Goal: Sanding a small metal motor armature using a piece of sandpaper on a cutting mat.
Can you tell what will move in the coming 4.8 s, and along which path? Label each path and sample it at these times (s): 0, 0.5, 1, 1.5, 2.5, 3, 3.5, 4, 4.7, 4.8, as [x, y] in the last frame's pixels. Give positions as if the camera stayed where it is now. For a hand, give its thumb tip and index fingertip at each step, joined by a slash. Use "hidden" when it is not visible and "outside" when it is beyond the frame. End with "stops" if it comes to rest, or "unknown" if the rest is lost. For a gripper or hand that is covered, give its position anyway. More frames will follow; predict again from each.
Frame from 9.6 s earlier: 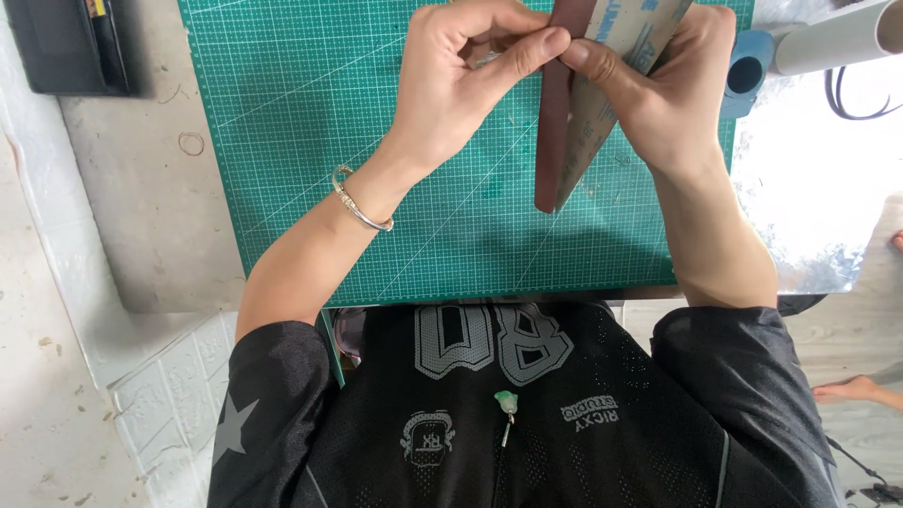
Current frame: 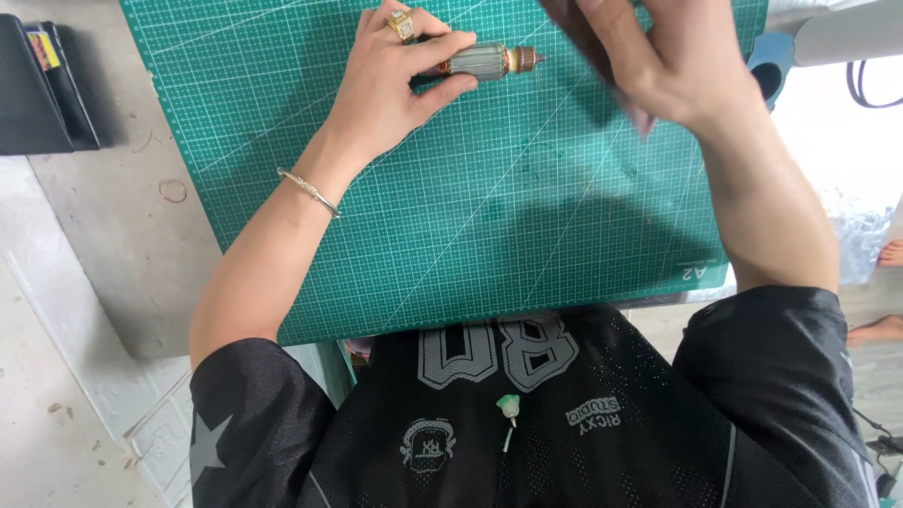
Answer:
reddish-brown folded sandpaper: [595, 49] [553, 84] [500, 100] [508, 105] [478, 64] [532, 63] [631, 73] [631, 48] [687, 12] [695, 19]
small metal motor armature: [480, 61] [476, 61] hidden hidden hidden [508, 92] stops
left hand: [476, 80]/[474, 43] [475, 75]/[472, 38] [469, 82]/[475, 53] [445, 70]/[457, 101] [439, 70]/[474, 53] [483, 55]/[486, 9] [635, 45]/outside [616, 17]/outside [657, 72]/[663, 19] [658, 81]/[664, 25]
right hand: outside/[590, 74] [558, 38]/[515, 72] [478, 61]/[492, 62] [489, 42]/[538, 81] [478, 83]/[481, 71] [513, 61]/[525, 42] [624, 90]/[643, 62] [675, 44]/[703, 11] [673, 49]/[680, 31] [676, 53]/[692, 32]

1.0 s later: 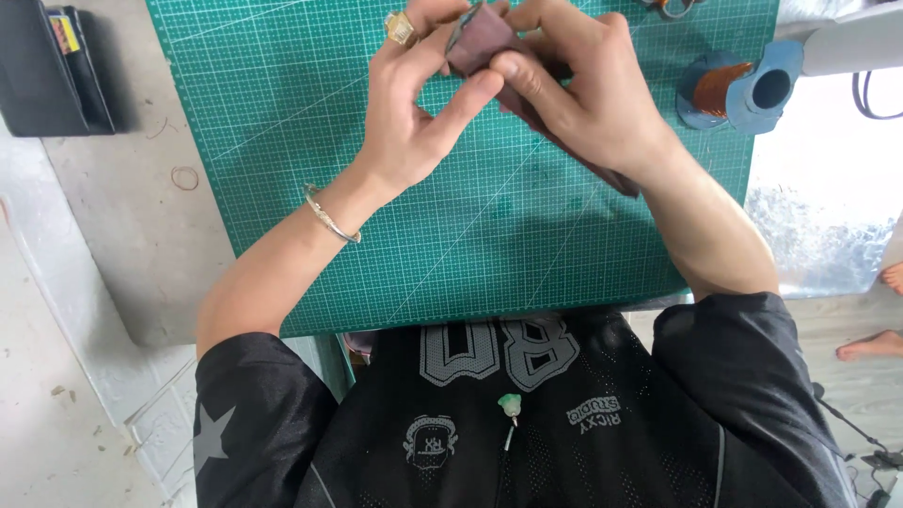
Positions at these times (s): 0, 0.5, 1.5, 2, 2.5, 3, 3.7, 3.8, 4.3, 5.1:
reddish-brown folded sandpaper: [519, 93] [527, 98] [501, 55] [556, 54] [658, 62] [658, 39] [716, 3] [724, 11] [673, 73] [624, 119]
left hand: [490, 73]/[495, 46] [469, 59]/[476, 93] [465, 58]/[498, 44] [509, 44]/outside [664, 34]/outside [644, 8]/outside [684, 62]/[695, 7] [685, 71]/[696, 13] [671, 59]/[679, 20] [664, 16]/[651, 9]
right hand: [499, 54]/[512, 55] [510, 36]/[556, 77] [499, 74]/[503, 62] [537, 52]/[551, 32] [650, 80]/[669, 54] [702, 36]/[730, 4] [701, 40]/[706, 25] [703, 44]/[717, 26] [752, 19]/[709, 29] [680, 8]/outside

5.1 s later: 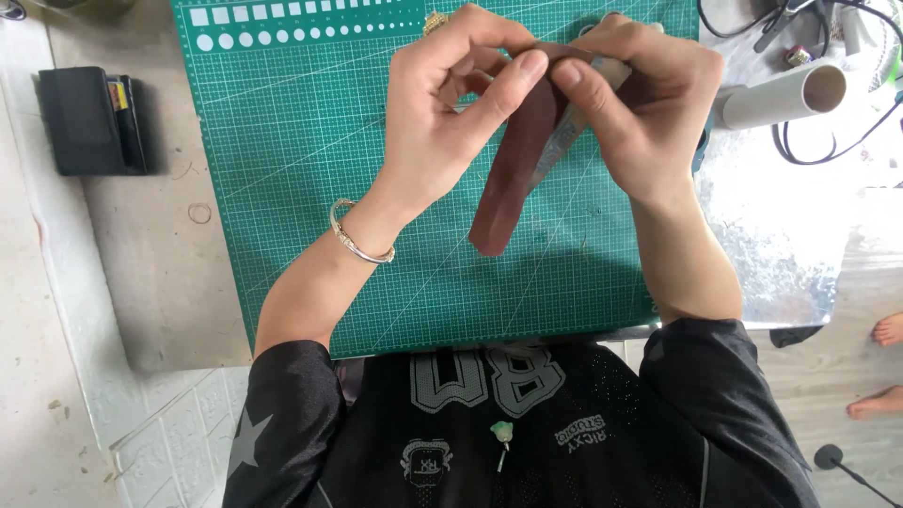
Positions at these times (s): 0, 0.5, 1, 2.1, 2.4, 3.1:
reddish-brown folded sandpaper: [533, 138] [547, 132] [563, 90] [565, 118] [563, 116] [560, 111]
left hand: [539, 63]/[534, 60] [527, 51]/[526, 47] [544, 75]/[540, 42] [542, 82]/[553, 65] [544, 87]/[554, 60] [525, 59]/[506, 83]
right hand: [560, 61]/[554, 58] [539, 72]/[553, 61] [530, 89]/[549, 58] [546, 94]/[561, 97] [546, 87]/[561, 95] [551, 84]/[562, 113]

